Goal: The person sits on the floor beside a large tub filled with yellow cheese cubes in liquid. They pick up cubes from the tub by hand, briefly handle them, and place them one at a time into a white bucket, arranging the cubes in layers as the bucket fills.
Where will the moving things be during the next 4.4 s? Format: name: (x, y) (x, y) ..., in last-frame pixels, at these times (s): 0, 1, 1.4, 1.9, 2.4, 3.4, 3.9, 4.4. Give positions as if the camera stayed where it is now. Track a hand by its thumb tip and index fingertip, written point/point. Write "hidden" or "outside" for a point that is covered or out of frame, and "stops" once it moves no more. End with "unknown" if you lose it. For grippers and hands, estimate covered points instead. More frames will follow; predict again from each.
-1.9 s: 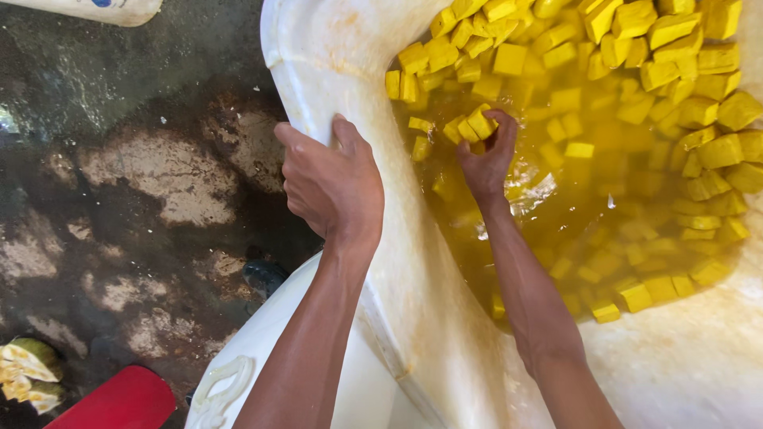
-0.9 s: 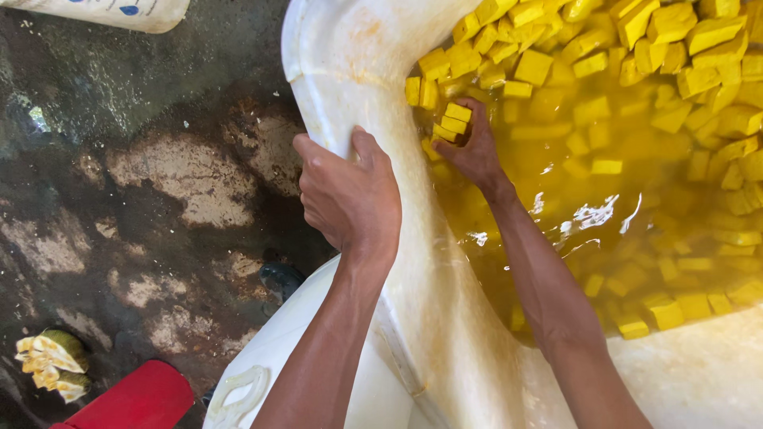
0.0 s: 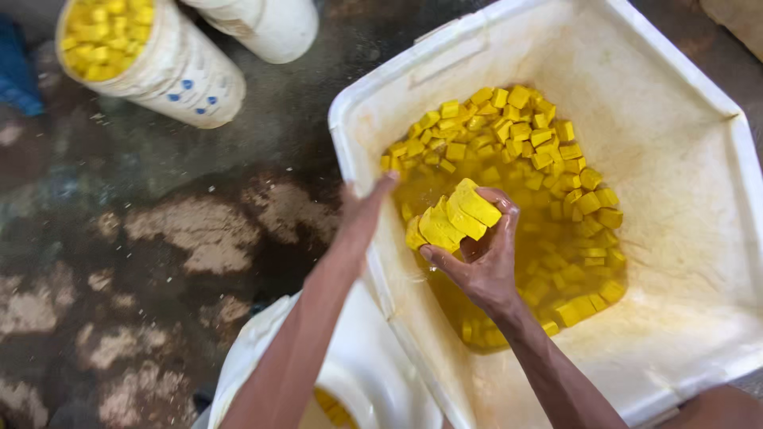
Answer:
stack of yellow cubes: (453, 218) (356, 367) (338, 392) (309, 412) (305, 427) outside outside (301, 425)
left hand: (389, 177)/(358, 190) (328, 359)/(366, 310) (319, 383)/(346, 325) outside/(300, 364) outside/(266, 396) (269, 424)/(327, 371) (302, 383)/(376, 379) (142, 393)/(214, 346)
right hand: (425, 251)/(473, 193) (367, 415)/(342, 357) outside/(302, 421) outside/(337, 389) outside/(349, 363) outside outside outside/(287, 345)

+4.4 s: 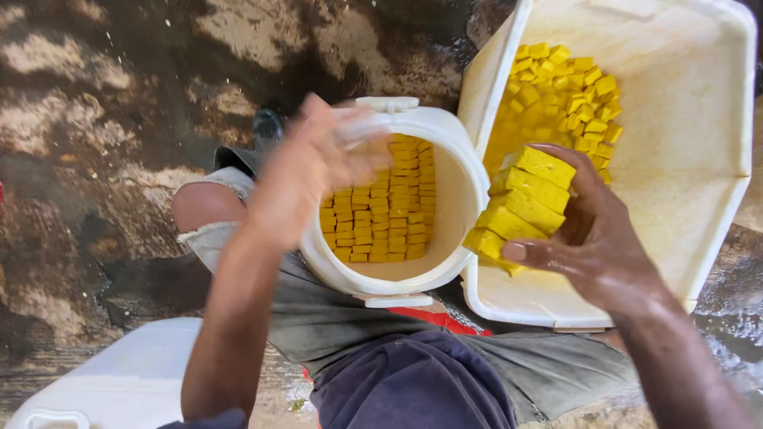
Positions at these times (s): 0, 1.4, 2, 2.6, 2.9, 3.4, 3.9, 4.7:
stack of yellow cubes: hidden hidden hidden hidden hidden (500, 187) (487, 183) (468, 178)
left hand: (314, 114)/(366, 120) (269, 44)/(280, 42) (262, 47)/(264, 44) (501, 43)/(477, 10) (487, 69)/(465, 63) (492, 70)/(471, 66) stops
right hand: (490, 251)/(516, 148) (420, 216)/(422, 201) (351, 223)/(350, 219) (501, 215)/(496, 210) (488, 192)/(491, 172) (493, 185)/(504, 178) (479, 179)/(490, 162) (458, 184)/(470, 164)

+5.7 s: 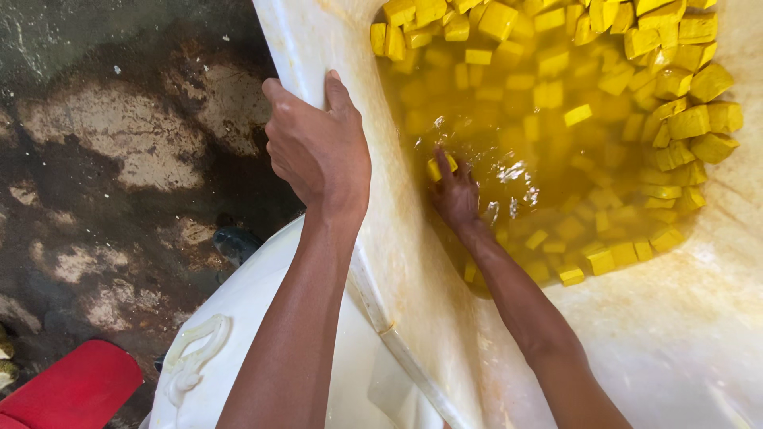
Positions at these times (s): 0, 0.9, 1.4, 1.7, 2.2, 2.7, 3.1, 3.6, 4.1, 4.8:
stack of yellow cubes: (441, 166) (439, 132) (449, 177) (523, 283) outside outside outside outside outside outside
left hand: (333, 77)/(308, 93) (334, 78)/(311, 96) (339, 72)/(308, 82) (410, 198)/(299, 100) outside outside outside outside outside outside
right hand: (435, 180)/(438, 138) (431, 152)/(441, 101) (438, 192)/(466, 137) (485, 332)/(586, 193) outside unknown

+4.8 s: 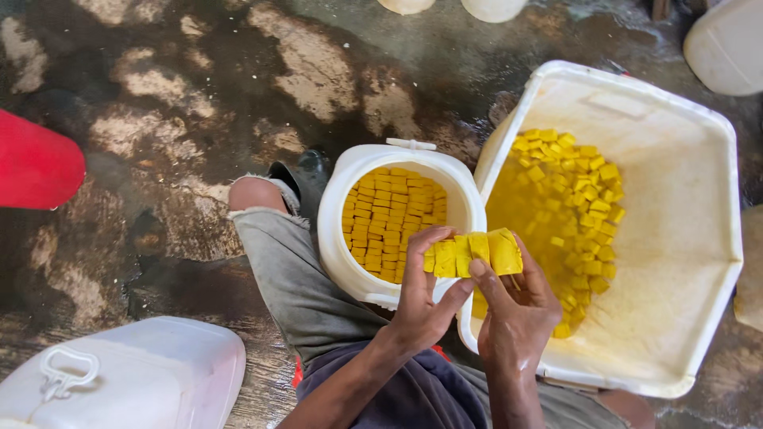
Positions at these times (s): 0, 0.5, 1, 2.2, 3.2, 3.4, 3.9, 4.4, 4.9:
stack of yellow cubes: (472, 255) (475, 266) (509, 264) (482, 300) hidden hidden hidden hidden hidden
left hand: (471, 282)/(445, 231) (466, 290)/(446, 247) (448, 272)/(450, 233) (414, 300)/(428, 284) (337, 101)/(337, 106) (342, 105)/(342, 117) stops
right hand: (483, 269)/(509, 238) (491, 275)/(518, 248) (504, 283)/(548, 249) (471, 321)/(516, 270) (448, 199)/(447, 206) (455, 196)/(447, 203) (453, 208)/(442, 211) (460, 213)/(448, 212) (444, 218)/(431, 216)

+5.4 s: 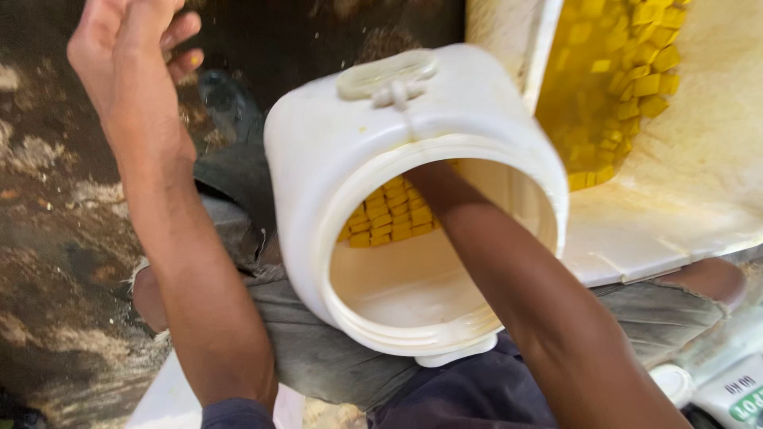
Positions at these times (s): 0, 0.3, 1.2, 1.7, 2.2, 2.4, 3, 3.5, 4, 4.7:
yellow cube: hidden hidden (502, 153) (467, 219) hidden hidden hidden hidden hidden hidden
left hand: (160, 1)/outside (168, 15)/(160, 2) (170, 53)/(159, 38) (171, 6)/outside outside (139, 5)/outside (157, 19)/(153, 5) (143, 25)/(131, 10) outside outside
right hand: (369, 108)/(363, 112) (443, 284)/(426, 259) (509, 152)/(503, 141) (494, 227)/(482, 203) (397, 42)/(391, 42) (401, 51)/(392, 51) (369, 110)/(356, 108) (419, 250)/(396, 230) (534, 191)/(527, 186) (515, 173)/(511, 162)

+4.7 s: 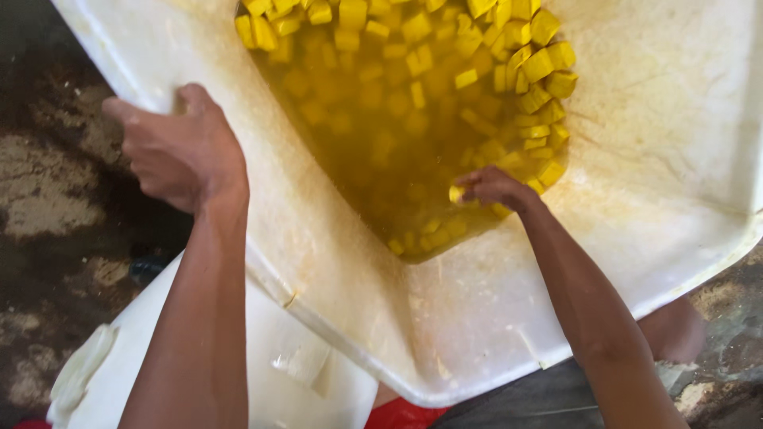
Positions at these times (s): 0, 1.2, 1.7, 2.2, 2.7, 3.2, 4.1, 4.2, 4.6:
yellow cube: (457, 193) (443, 75) (431, 115) (430, 141) hidden hidden hidden hidden hidden
left hand: (181, 99)/(134, 110) (195, 86)/(172, 116) (210, 68)/(181, 103) (209, 29)/(198, 64) (199, 29)/(189, 66) (216, 27)/(199, 55) (217, 39)/(201, 69) (215, 38)/(191, 65) (168, 53)/(151, 88)
right hand: (458, 196)/(456, 179) (457, 57)/(448, 54) (442, 52)/(433, 93) (429, 72)/(434, 117) (396, 59)/(387, 87) unknown

